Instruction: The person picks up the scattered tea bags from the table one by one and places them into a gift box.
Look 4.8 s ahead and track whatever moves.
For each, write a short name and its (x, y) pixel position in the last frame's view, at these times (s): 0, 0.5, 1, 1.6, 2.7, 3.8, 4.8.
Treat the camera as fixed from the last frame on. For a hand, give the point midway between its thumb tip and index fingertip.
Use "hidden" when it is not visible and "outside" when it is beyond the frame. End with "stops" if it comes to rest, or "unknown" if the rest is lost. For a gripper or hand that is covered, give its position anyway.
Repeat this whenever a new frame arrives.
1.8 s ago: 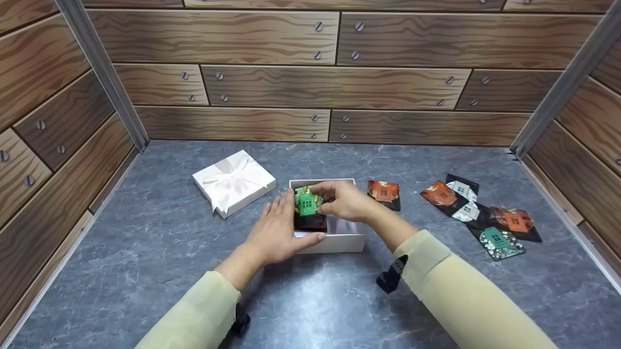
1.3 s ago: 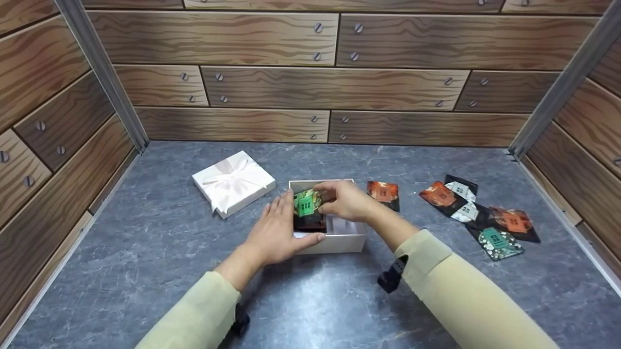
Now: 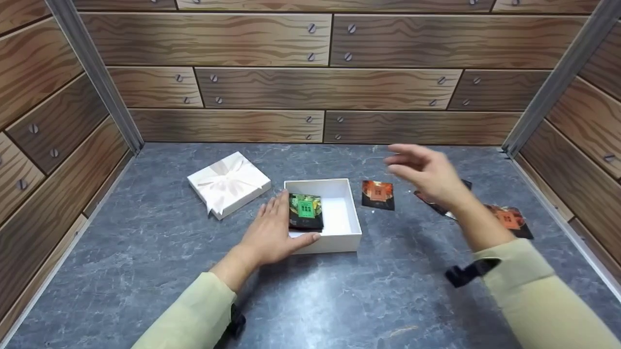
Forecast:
orange and black tea bag: (427, 200) (427, 200) (427, 200) (427, 200) (436, 195) (439, 204) (394, 179)
right hand: (394, 165) (457, 172) (476, 186) (453, 193) (441, 199) (445, 198) (408, 185)

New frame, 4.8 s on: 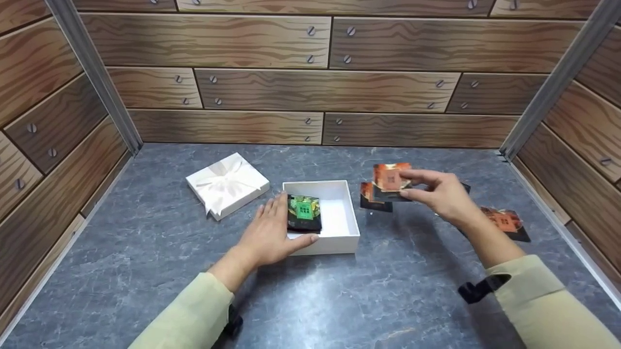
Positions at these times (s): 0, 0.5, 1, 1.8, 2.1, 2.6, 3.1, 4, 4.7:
orange and black tea bag: (392, 181) (348, 181) (314, 196) (303, 205) (303, 207) (302, 207) (304, 212) stops
right hand: (406, 187) (364, 188) (328, 199) (314, 208) (313, 211) (313, 208) (329, 194) (395, 176) (396, 193)

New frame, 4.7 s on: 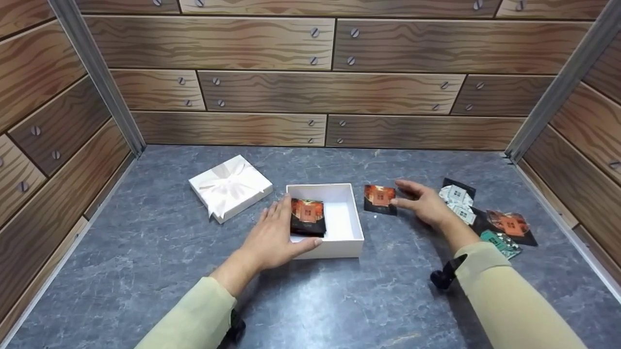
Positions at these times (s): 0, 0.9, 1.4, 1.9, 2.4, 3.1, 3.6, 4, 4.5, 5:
orange and black tea bag: (380, 200) (381, 198) (383, 198) (383, 197) (385, 199) (382, 189) (342, 186) (314, 201) (306, 205) (305, 208)
right hand: (400, 196) (394, 200) (394, 201) (394, 202) (395, 202) (399, 191) (359, 187) (331, 199) (321, 204) (318, 206)

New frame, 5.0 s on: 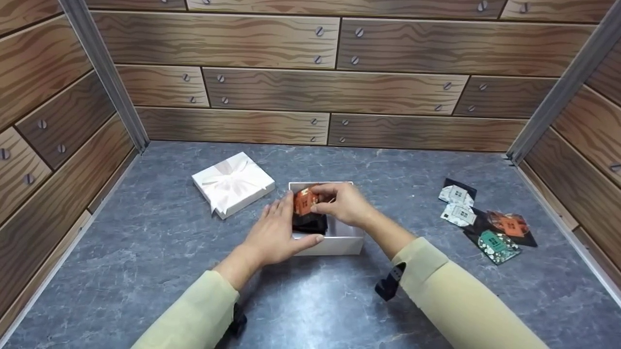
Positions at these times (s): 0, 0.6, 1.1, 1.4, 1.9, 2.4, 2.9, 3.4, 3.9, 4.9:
white and black tea bag: (462, 217) (462, 217) (462, 217) (462, 217) (462, 217) (462, 217) (462, 217) (462, 217) (462, 216) (442, 229)
right hand: (320, 204) (323, 208) (332, 201) (346, 188) (423, 164) (487, 184) (477, 205) (470, 210) (467, 212) (441, 222)

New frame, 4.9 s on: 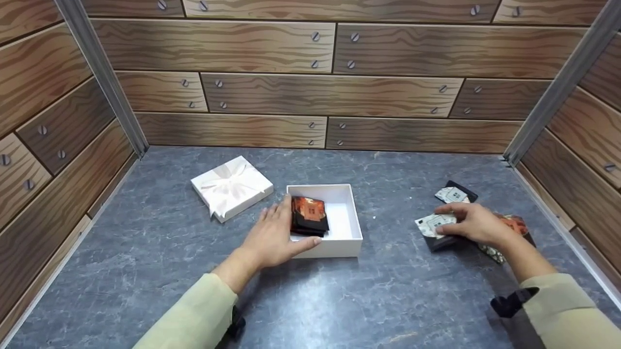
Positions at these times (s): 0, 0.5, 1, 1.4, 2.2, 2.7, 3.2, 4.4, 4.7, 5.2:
white and black tea bag: (438, 230) (418, 214) (382, 191) (340, 194) (310, 208) stops
right hand: (439, 223) (429, 213) (395, 195) (353, 198) (323, 209) (317, 212) (319, 208) (357, 182) (399, 171) (470, 188)

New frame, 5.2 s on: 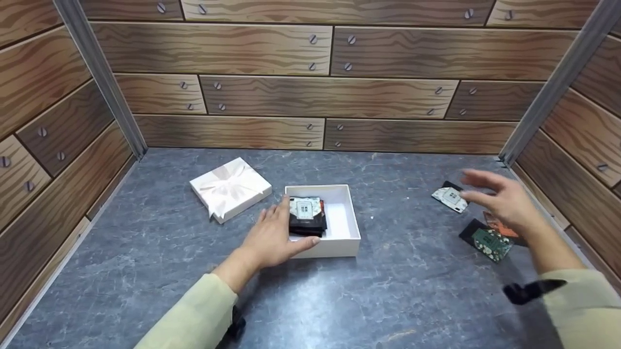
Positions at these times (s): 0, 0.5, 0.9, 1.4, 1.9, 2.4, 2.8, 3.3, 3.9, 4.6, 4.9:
teal floral tea bag: (486, 240) (486, 240) (483, 238) (484, 238) (484, 239) (478, 239) (457, 234) (416, 211) (370, 199) (325, 193) (317, 196)
right hand: (466, 188) (484, 226) (481, 234) (482, 234) (482, 235) (478, 233) (461, 224) (431, 207) (383, 194) (344, 197) (335, 200)

